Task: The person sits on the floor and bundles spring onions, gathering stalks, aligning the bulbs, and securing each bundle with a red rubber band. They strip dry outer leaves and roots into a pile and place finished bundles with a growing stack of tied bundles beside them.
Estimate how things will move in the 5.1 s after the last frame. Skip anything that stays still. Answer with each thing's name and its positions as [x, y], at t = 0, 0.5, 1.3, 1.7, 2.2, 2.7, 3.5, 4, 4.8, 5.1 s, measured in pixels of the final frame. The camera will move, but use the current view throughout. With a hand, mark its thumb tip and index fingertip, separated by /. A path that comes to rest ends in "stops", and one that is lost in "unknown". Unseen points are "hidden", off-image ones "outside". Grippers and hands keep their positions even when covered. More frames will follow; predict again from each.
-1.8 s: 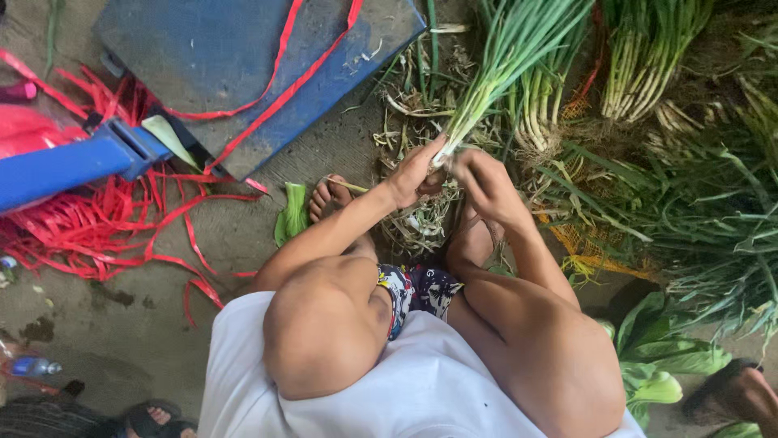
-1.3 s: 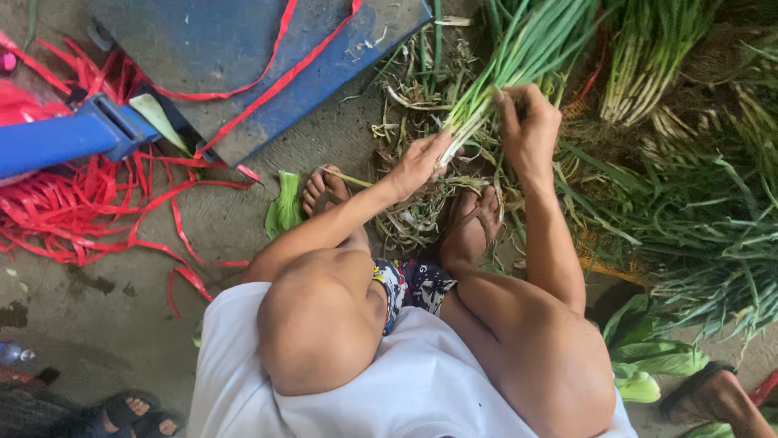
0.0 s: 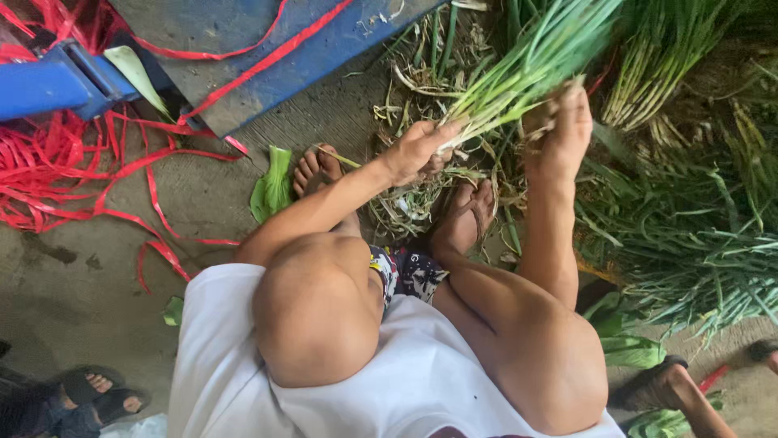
thick spring onion bunch: [517, 75] [514, 75] [479, 114] [457, 54] [450, 28] [477, 90] [457, 87] stops
small spring onion bunch: [563, 101] [563, 101] [563, 101] [563, 101] [604, 114] hidden hidden hidden hidden hidden
left hand: [454, 125]/[457, 144] [455, 126]/[462, 143] [442, 152]/[449, 165] [449, 116]/[475, 77] [472, 101]/[470, 100] [471, 160]/[479, 146] [442, 145]/[445, 141] [447, 138]/[447, 132] [449, 142]/[454, 127] [449, 147]/[454, 131]
right hand: [571, 93]/[554, 97] [482, 134]/[490, 129] [463, 163]/[462, 158] [521, 152]/[553, 139] [564, 149]/[567, 140] [512, 149]/[532, 134] [448, 233]/[442, 227] [460, 139]/[465, 144] [516, 89]/[523, 66] [498, 90]/[510, 75]

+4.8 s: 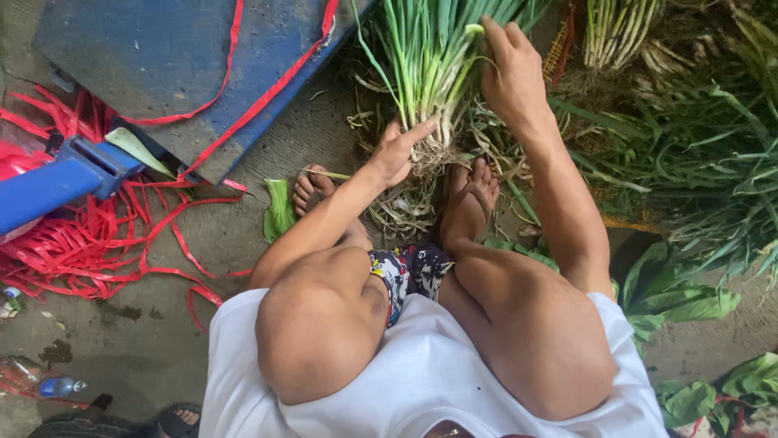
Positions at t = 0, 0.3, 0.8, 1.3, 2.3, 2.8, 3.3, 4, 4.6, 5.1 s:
thick spring onion bunch: [428, 61] [430, 64] [435, 65] [431, 61] [470, 72] [454, 68] [446, 66] [437, 56] [431, 43] [443, 31]
left hand: [432, 124]/[436, 107] [434, 128]/[438, 111] [423, 121]/[430, 110] [411, 103]/[436, 104] [457, 121]/[463, 112] [442, 130]/[459, 113] [442, 134]/[450, 112] [431, 117]/[444, 103] [431, 111]/[438, 101] [437, 119]/[441, 99]
right hand: [486, 50]/[485, 24] [470, 56]/[479, 37] [438, 173]/[433, 168] [436, 109]/[454, 76] [488, 108]/[492, 103] [476, 111]/[473, 102] [455, 90]/[459, 65] [453, 107]/[458, 111] [466, 53]/[462, 40] [510, 36]/[520, 5]

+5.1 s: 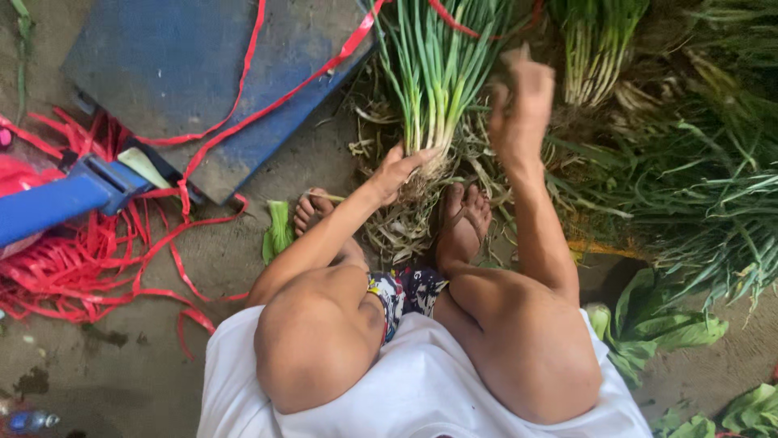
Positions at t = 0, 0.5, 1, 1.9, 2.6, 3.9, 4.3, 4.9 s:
thick spring onion bunch: [438, 75] [428, 80] [425, 84] [440, 93] [452, 96] hidden [162, 75] [158, 92]
left hand: [433, 151]/[436, 134] [426, 155]/[427, 142] [419, 155]/[423, 145] [397, 148]/[426, 140] [426, 133]/[399, 107] [225, 74]/[202, 65] [205, 75]/[185, 73] unknown
right hand: [497, 81]/[505, 55] [441, 109]/[439, 98] [447, 106]/[444, 95] [406, 261]/[416, 260] [451, 180]/[448, 156] unknown

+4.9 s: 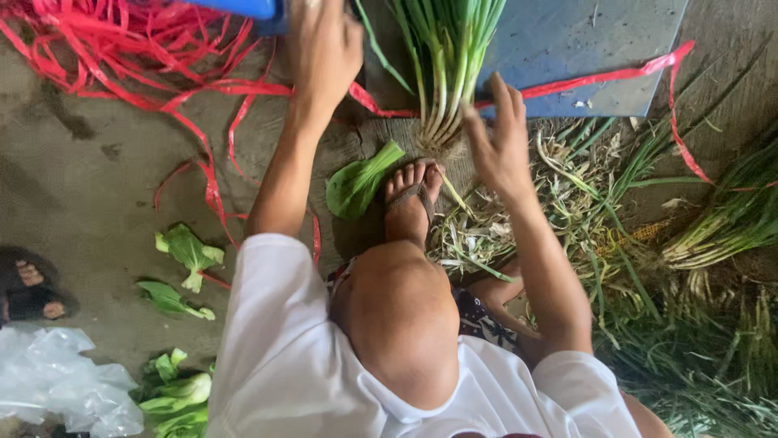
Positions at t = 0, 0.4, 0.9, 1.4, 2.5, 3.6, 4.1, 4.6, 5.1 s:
thin spring onion bunch: [735, 219] [735, 219] [735, 219] [735, 219] [685, 239] [611, 213] [611, 217] [601, 209] [609, 209]
long red plastic strip: [547, 89] [498, 92] [513, 87] stops
narrow red plastic strip: [491, 55] [491, 55] [491, 55] outside [517, 10] stops
right hand: [462, 109]/[497, 75] [505, 95]/[513, 87] [560, 24]/outside outside [612, 222]/[632, 225] [555, 240]/[587, 225] [509, 237]/[513, 234] [563, 228]/[561, 217] [530, 216]/[530, 217]

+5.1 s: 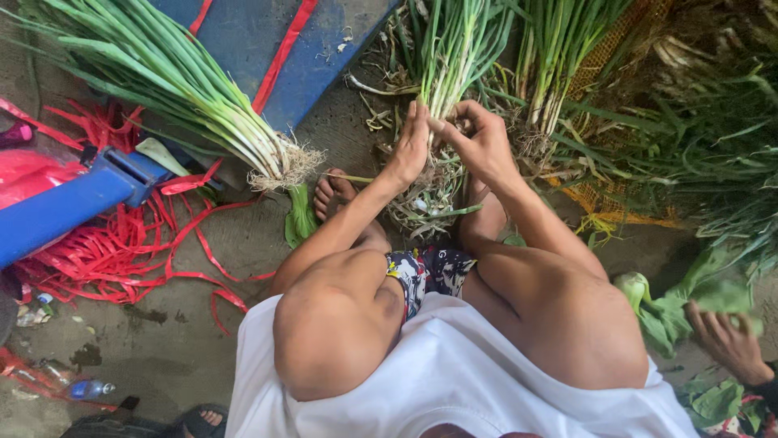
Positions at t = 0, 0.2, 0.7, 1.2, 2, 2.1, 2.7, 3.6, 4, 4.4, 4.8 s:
thin spring onion bunch: [452, 61] [454, 60] [450, 66] [458, 84] [453, 74] [453, 68] [454, 73] [446, 65] [447, 76] stops
left hand: [422, 107]/[418, 93] [431, 115]/[432, 103] [421, 123]/[415, 109] [417, 128]/[433, 136] [420, 107]/[409, 87] [434, 85]/[423, 65] [453, 41]/[450, 58] [442, 137]/[434, 115] [440, 138]/[429, 116] [428, 128]/[432, 116] [418, 124]/[418, 115]
right hand: [439, 122]/[447, 120] [444, 117]/[449, 126] [450, 108]/[450, 99] [499, 55]/[489, 68] [446, 90]/[458, 94] [446, 91]/[456, 86] [451, 137]/[451, 125] [447, 104]/[448, 81] [434, 142]/[434, 135] [466, 91]/[459, 70] [454, 103]/[462, 95]

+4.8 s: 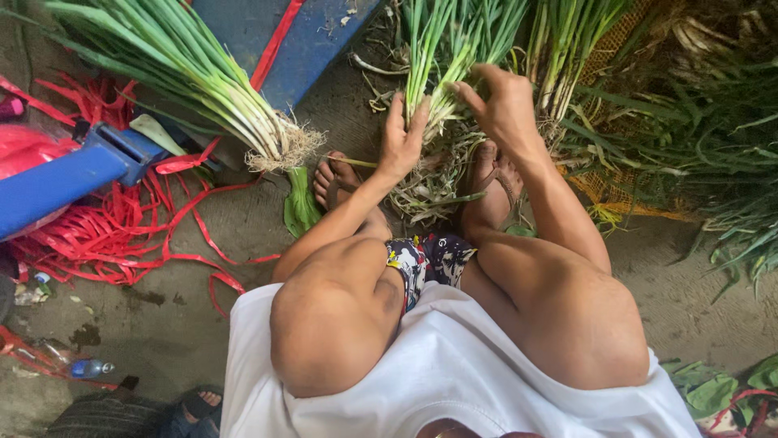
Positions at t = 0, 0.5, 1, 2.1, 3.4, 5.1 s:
thin spring onion bunch: [452, 58] [454, 58] [453, 62] [450, 72] [500, 34] [290, 91]
left hand: [424, 107]/[423, 98] [424, 104]/[422, 85] [423, 105]/[428, 89] [422, 115]/[449, 125] [460, 157]/[459, 168] [259, 39]/[249, 11]
right hand: [462, 86]/[470, 77] [428, 159]/[427, 162] [439, 127]/[444, 102] [480, 108]/[466, 99] [634, 5]/outside [396, 98]/[396, 82]

